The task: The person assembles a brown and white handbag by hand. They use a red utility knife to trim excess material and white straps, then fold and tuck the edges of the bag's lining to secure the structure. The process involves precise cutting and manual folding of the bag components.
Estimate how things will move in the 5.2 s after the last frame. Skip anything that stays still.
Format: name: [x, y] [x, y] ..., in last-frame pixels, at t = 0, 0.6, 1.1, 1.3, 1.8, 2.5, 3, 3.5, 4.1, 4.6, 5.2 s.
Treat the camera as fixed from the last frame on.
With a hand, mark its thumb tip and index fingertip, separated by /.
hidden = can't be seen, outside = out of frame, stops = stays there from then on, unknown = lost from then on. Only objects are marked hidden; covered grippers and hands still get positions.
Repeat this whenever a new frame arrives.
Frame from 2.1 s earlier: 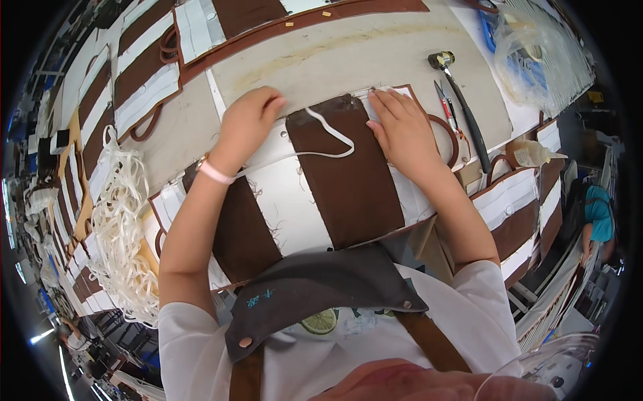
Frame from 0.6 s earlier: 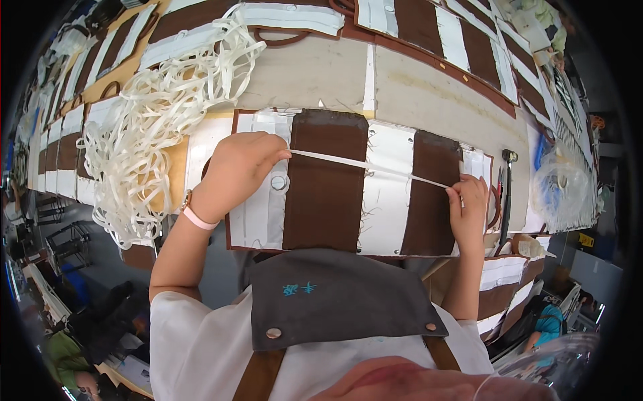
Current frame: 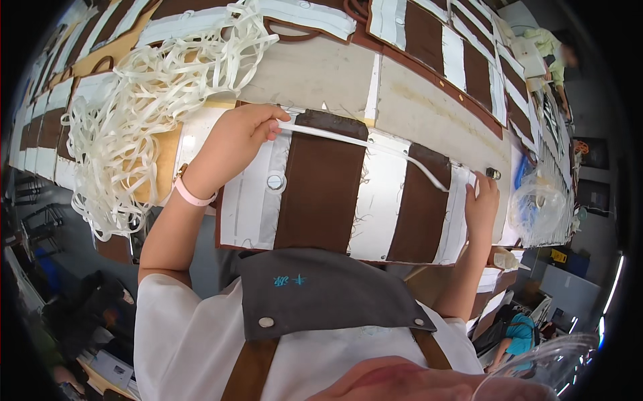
brown and white handbag panel: [380, 197] [367, 183] [360, 177] [361, 179] [368, 188] [372, 192] [373, 190] [373, 176] stops
narrow white strip: [382, 148] [373, 139] [363, 137] [363, 137] [368, 138] [369, 143] [369, 143] [371, 136] stops
left hand: [273, 124]/[277, 123] [248, 110]/[254, 90] [255, 113]/[262, 100] [259, 114]/[260, 102] [262, 110]/[257, 105] [256, 109]/[253, 103] [247, 114]/[251, 106] [253, 120]/[269, 108] [267, 115]/[276, 103] [261, 112]/[267, 114] [266, 115]/[265, 109]
right hand: [471, 185]/[476, 174] [297, 142]/[289, 135] [288, 145]/[282, 136] [290, 144]/[284, 136] [290, 147]/[284, 140] [286, 146]/[283, 144] [288, 146]/[284, 144] [299, 139]/[289, 127] [300, 119]/[304, 116] [306, 129]/[302, 120] [310, 137]/[306, 126]

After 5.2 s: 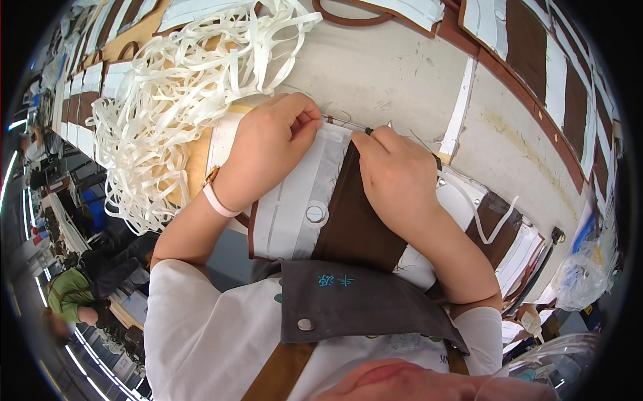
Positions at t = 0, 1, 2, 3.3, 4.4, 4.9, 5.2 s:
narrow white strip: [445, 178] [445, 178] [451, 172] [441, 171] [452, 178] stops
left hand: [313, 124]/[313, 117] [314, 172]/[329, 134] [328, 181]/[343, 133] [345, 188]/[365, 143] [372, 220]/[385, 149] [404, 229]/[430, 166] [400, 226]/[426, 165]
right hand: [367, 161]/[363, 149] [367, 163]/[364, 148] [385, 164]/[374, 142] [433, 186]/[424, 163] [453, 199]/[447, 176] [477, 222]/[477, 199] [487, 215]/[483, 198]

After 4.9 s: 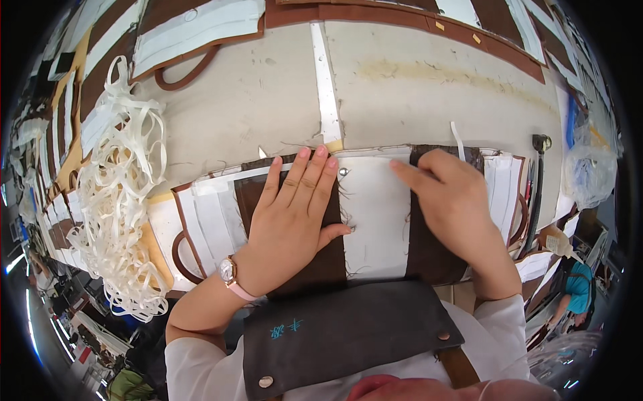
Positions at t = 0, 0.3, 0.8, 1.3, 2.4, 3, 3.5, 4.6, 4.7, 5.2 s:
left hand: [344, 232]/[332, 160] [340, 230]/[327, 161] [339, 227]/[329, 162] [338, 215]/[333, 158] [381, 209]/[392, 157] [379, 214]/[397, 163] [383, 211]/[411, 167] [403, 197]/[423, 159] [403, 197]/[424, 159] [413, 190]/[439, 160]
right hand: [419, 188]/[403, 165] [433, 172]/[413, 158] [430, 169]/[411, 157] [427, 167]/[408, 156] [434, 183]/[438, 180] [445, 162]/[456, 169] [443, 156]/[455, 164] [468, 156]/[473, 160] stops

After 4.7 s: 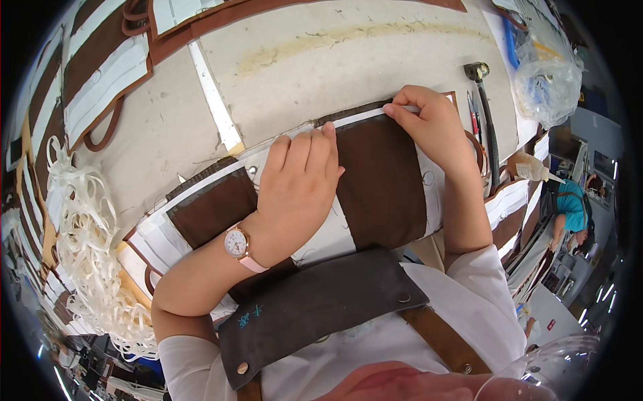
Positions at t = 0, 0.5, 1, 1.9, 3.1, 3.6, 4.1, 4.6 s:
brown and white handbag panel: [299, 203] [299, 205] [301, 202] [300, 199] [300, 197] [300, 199] [310, 203] [329, 210]
narrow white strip: [279, 147] [275, 150] [280, 146] [277, 144] [278, 141] [279, 143] [286, 134] [305, 146]
left hand: [330, 172]/[335, 129] [339, 162]/[354, 124] [358, 153]/[366, 118] [369, 147]/[384, 114] [373, 145]/[390, 113] [374, 141]/[395, 111] [287, 193]/[293, 155] [244, 252]/[222, 218]
right hand: [389, 109]/[399, 112] [385, 108]/[397, 111] [414, 112]/[420, 112] [425, 101]/[435, 105] [433, 113]/[434, 96] [402, 127]/[407, 102] [401, 122]/[405, 93] [407, 132]/[405, 108]

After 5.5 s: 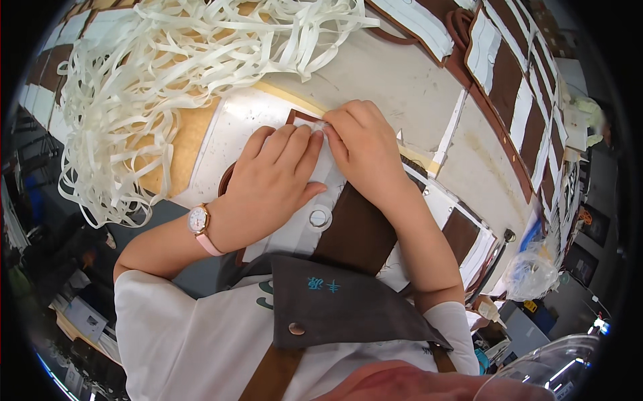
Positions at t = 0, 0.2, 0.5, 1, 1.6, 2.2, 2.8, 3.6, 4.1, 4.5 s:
left hand: [312, 190]/[318, 136] [313, 187]/[318, 138] [314, 180]/[317, 139] [306, 166]/[318, 131] [298, 136]/[317, 110] [298, 147]/[308, 121] [302, 164]/[324, 132] [305, 159]/[327, 126] [303, 159]/[319, 122] [317, 174]/[347, 140]
right hand: [333, 134]/[332, 126] [332, 136]/[331, 129] [321, 129]/[327, 121] [347, 134]/[340, 120] [340, 145]/[331, 128] [330, 150]/[324, 126] [345, 132]/[348, 130] [345, 156]/[340, 135] [338, 151]/[336, 130] [360, 138]/[362, 136]

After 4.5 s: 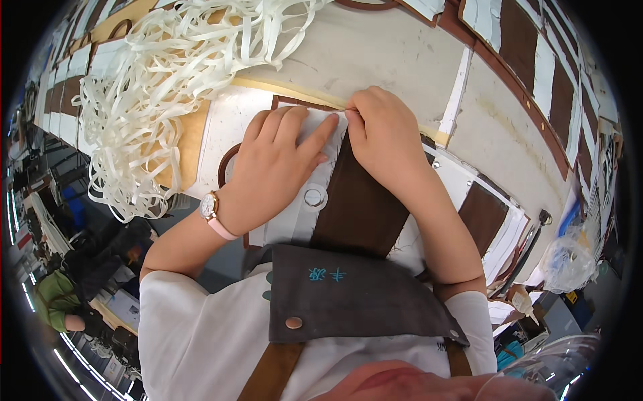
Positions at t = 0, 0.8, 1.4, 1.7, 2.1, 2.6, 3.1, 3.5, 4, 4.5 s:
brown and white handbag panel: [422, 209] [428, 216] [424, 224] stops
narrow white strip: [455, 164] [456, 167] [450, 174] [450, 174] [448, 173] [452, 177] [452, 178] [460, 181] [454, 178] [452, 176]
left hand: [313, 157]/[335, 119] [316, 145]/[318, 103] [332, 168]/[346, 135] [332, 156]/[348, 126] [316, 150]/[325, 122] [340, 165]/[364, 141] [341, 164]/[362, 142] [340, 163]/[361, 140] [326, 165]/[363, 140] [328, 165]/[363, 140]
right hand: [353, 115]/[355, 113] [350, 134]/[344, 115] [367, 131]/[366, 125] [355, 134]/[352, 130] [351, 157]/[350, 149] [385, 142]/[388, 128] [386, 153]/[388, 151] [399, 141]/[402, 135] [389, 137]/[392, 133] [386, 141]/[388, 138]

